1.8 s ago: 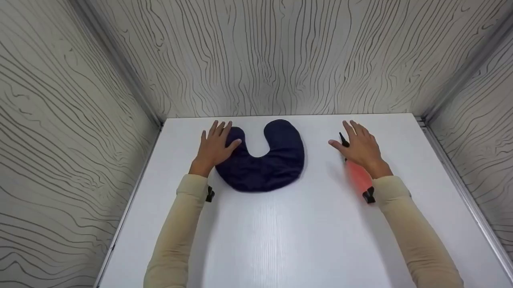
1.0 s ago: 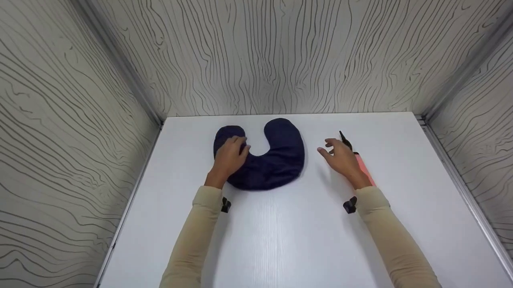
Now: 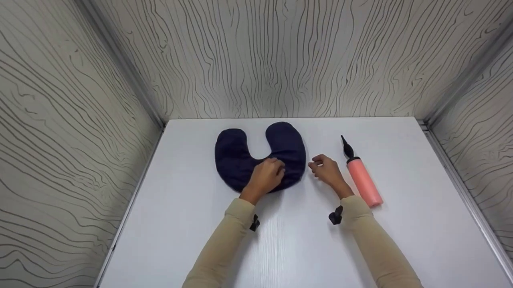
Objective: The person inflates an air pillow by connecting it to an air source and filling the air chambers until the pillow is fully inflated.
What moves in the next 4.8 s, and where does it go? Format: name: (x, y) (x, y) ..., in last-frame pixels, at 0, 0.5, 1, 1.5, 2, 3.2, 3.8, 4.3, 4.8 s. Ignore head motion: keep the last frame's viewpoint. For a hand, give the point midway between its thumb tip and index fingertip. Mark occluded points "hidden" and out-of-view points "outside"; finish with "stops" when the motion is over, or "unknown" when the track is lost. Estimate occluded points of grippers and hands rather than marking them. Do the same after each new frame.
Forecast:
left hand: (290, 174) (297, 183) (299, 184) (302, 185) (303, 184) (301, 183) (303, 185) (301, 187) (299, 186)
right hand: (317, 168) (314, 171) (309, 171) (308, 175) stops

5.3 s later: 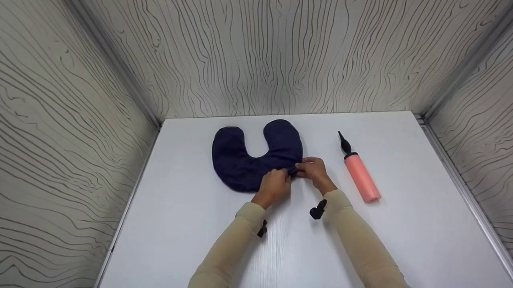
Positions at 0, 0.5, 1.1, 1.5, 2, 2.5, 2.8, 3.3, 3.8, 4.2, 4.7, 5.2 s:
left hand: (293, 185) (290, 186) (282, 189) (278, 191) (268, 192) (266, 193) (266, 192) (264, 192) (256, 191) (251, 189) (242, 189) (238, 188)

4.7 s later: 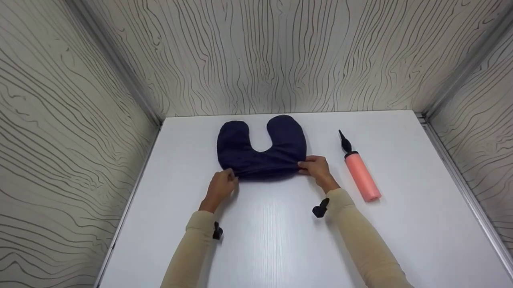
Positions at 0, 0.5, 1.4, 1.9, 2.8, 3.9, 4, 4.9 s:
left hand: (242, 187) (238, 186) (241, 185) (259, 182) (265, 182) (277, 188) (276, 186) (280, 184)
right hand: (307, 169) (306, 167) (308, 167) (307, 170) (302, 170) (300, 164) (301, 165) (288, 182)

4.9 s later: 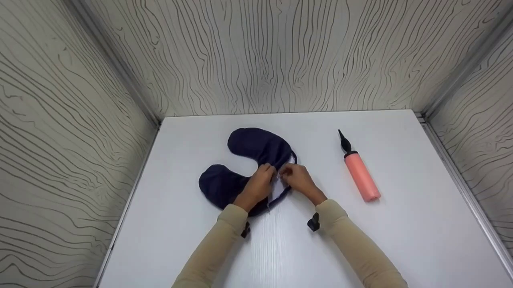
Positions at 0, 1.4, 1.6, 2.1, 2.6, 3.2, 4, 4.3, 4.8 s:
right hand: (288, 182) (284, 185) (285, 185) (286, 184) (287, 182) (287, 181) (287, 178) (287, 178) (303, 168)

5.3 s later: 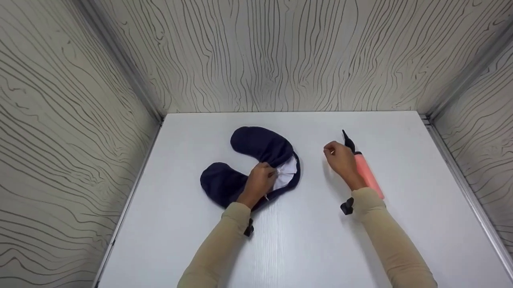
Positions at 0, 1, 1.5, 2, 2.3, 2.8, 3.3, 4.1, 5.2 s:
pink hand air pump with black nozzle: (362, 166) (360, 166) (359, 167) (360, 166) (358, 165) (350, 166) (337, 168) (327, 175) (326, 172)
right hand: (332, 156) (356, 160) (358, 162) (354, 162) (350, 160) (339, 164) (324, 170) (315, 182) (314, 181)

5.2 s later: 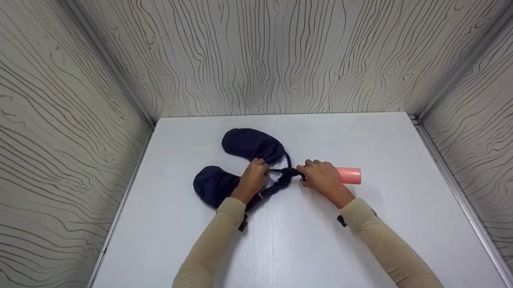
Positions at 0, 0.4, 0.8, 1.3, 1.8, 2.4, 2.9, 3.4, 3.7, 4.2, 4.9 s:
left hand: (273, 178) (273, 180) (273, 179) (273, 178) (273, 177) (270, 175) (268, 175) (269, 179) (269, 180) (268, 178) (270, 167)

